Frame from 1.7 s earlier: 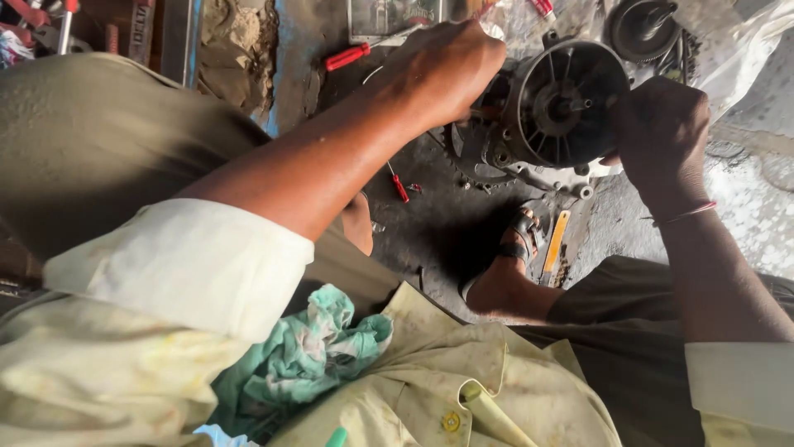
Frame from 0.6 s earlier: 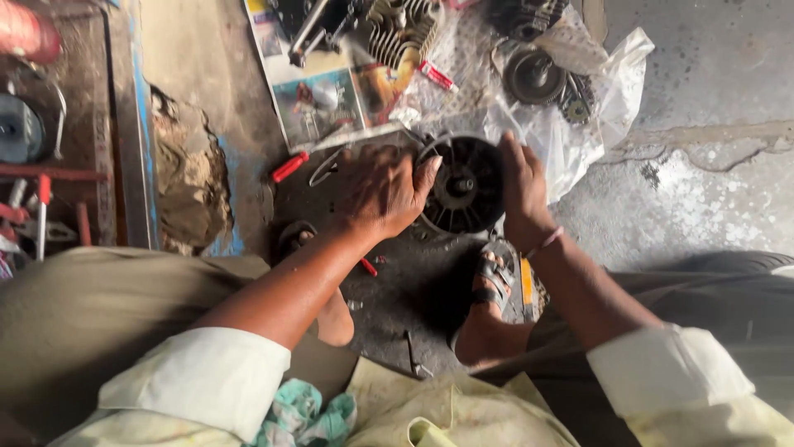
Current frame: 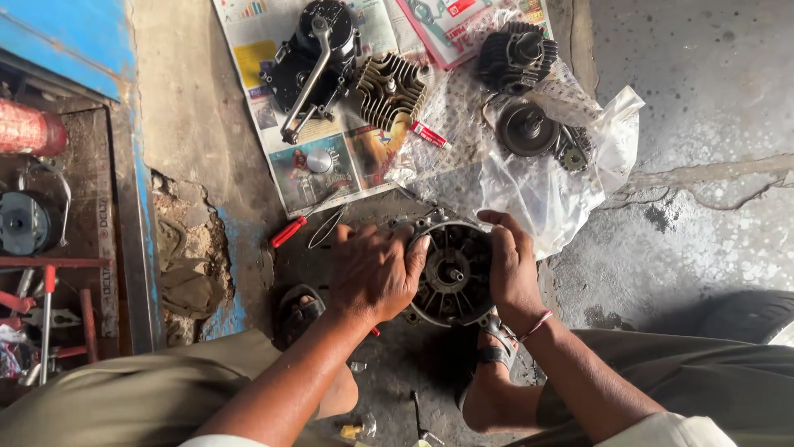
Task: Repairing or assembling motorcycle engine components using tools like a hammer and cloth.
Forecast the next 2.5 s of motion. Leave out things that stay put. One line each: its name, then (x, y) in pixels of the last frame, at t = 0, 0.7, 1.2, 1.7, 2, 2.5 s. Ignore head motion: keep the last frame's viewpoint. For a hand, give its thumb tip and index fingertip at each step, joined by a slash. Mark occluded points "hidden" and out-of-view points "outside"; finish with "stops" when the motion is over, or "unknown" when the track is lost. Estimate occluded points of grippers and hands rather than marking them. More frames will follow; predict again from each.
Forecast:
engine crankcase with round finned housing: (447, 276) (448, 271) (466, 314) outside stops
left hand: (427, 238)/(411, 242) (426, 238)/(406, 240) (434, 251)/(399, 222) (341, 263)/(323, 216) (302, 328)/(308, 258) (259, 255)/(278, 202)
right hand: (499, 230)/(479, 223) (498, 225)/(483, 213) (519, 214)/(504, 216) unknown

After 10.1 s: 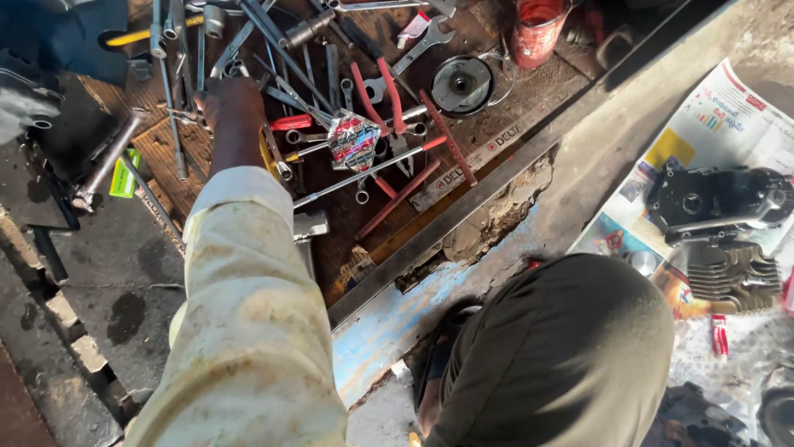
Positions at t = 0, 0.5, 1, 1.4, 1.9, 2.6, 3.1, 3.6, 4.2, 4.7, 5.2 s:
engine crankcase with round finned housing: (695, 422) (695, 422) (695, 422) (695, 422) (695, 422) (695, 422) (695, 422) (695, 422) (640, 412) (656, 432) (671, 444)
green cloth rag: hidden hidden (560, 415) (720, 441) (499, 435) outside outside outside stops
thin steel punch: hidden hidden hidden outside hidden hidden (259, 388) hidden hidden hidden hidden
steel sledge hammer: (306, 242) (306, 242) (306, 242) (306, 242) (306, 242) (324, 229) (231, 210) outside outside outside outside
left hand: (245, 97)/(244, 96) (213, 89)/(210, 88) outside outside outside (342, 331)/(325, 323) (316, 319)/(311, 306) outside outside/(722, 396) (758, 444)/outside outside

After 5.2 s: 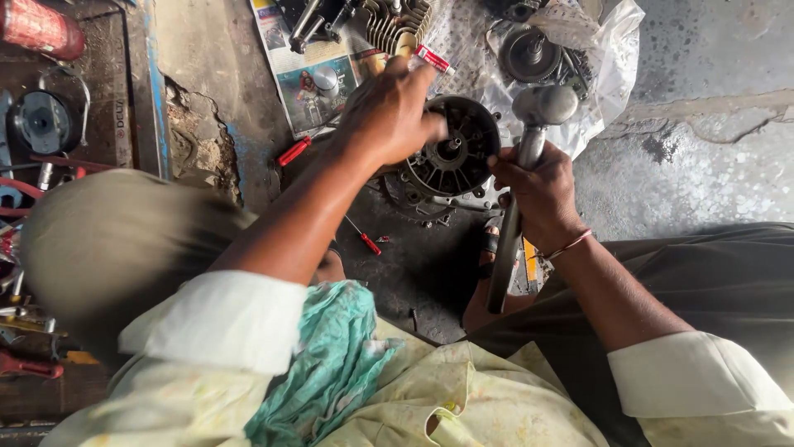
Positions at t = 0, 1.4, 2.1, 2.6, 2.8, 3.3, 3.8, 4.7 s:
thin steel punch: hidden hidden (436, 97) (444, 118) (448, 120) (451, 114) (452, 118) (477, 107)
steel sledge hammer: (526, 161) (502, 163) (517, 160) (507, 170) (510, 170) (585, 140) (532, 123) (599, 150)
left hand: (442, 136)/(426, 71) (420, 193)/(428, 86) (461, 88)/(471, 72) (465, 121)/(474, 110) (459, 128)/(462, 125) (461, 126)/(459, 127) (463, 125)/(465, 123) (485, 116)/(494, 115)
right hand: (490, 160)/(502, 156) (485, 163)/(492, 136) (485, 157)/(513, 149) (478, 165)/(506, 156) (481, 163)/(508, 157) (581, 135)/(576, 132) (516, 155)/(528, 139) (576, 157)/(576, 175)

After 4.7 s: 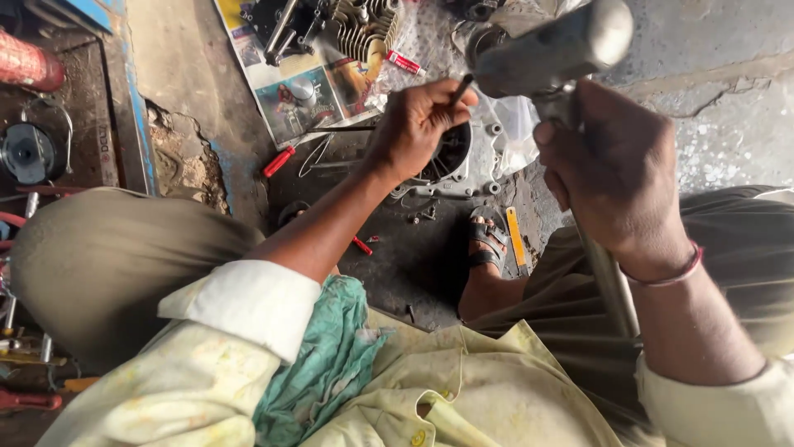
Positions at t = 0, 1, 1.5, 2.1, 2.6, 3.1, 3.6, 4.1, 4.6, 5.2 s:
thin steel punch: (457, 97) (463, 109) (458, 109) (458, 106) (457, 118) (438, 107) (417, 97) (432, 101) (440, 114) (443, 124)
steel sledge hammer: (564, 118) (584, 37) (552, 89) (564, 74) (543, 91) (530, 115) (572, 127) (537, 112) (519, 68) (490, 89)
left hand: (465, 105)/(474, 103) (471, 116)/(468, 122) (469, 118)/(465, 123) (464, 125)/(458, 130) (463, 124)/(464, 128) (471, 134)/(465, 130) (433, 107)/(434, 113) (443, 116)/(437, 116) (444, 133)/(436, 135) (448, 134)/(438, 138)
right hand: (543, 127)/(547, 145) (568, 84)/(583, 94) (559, 102)/(562, 86) (557, 111)/(573, 121) (550, 111)/(556, 100) (532, 155)/(527, 140) (555, 131)/(555, 137) (520, 120)/(526, 129) (504, 92)/(509, 63) (501, 94)/(497, 83)

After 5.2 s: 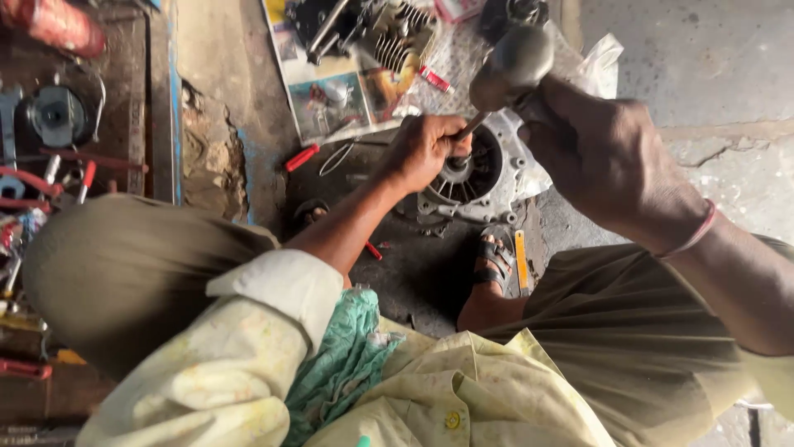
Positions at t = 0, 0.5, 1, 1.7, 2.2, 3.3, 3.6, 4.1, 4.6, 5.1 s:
thin steel punch: (466, 130) (459, 131) (466, 118) (467, 144) (465, 125) (510, 116) (501, 111) (506, 120) (504, 130) (494, 132)
steel sledge hammer: (533, 102) (547, 104) (552, 97) (541, 126) (627, 152) (670, 171) (656, 166) (651, 155) (649, 140) (610, 138)
left hand: (471, 140)/(461, 144) (464, 140)/(461, 143) (470, 131)/(466, 132) (470, 146)/(463, 147) (468, 137)/(460, 144) (505, 128)/(509, 128) (501, 127)/(504, 121) (503, 136)/(505, 130) (497, 144)/(504, 139) (488, 143)/(493, 144)
right hand: (545, 108)/(541, 97) (533, 131)/(530, 122) (551, 116)/(550, 115) (536, 134)/(542, 141) (569, 102)/(563, 112) (655, 163)/(641, 173) (640, 162)/(625, 169) (630, 154)/(621, 158) (624, 161)/(632, 141) (617, 150)/(622, 128)

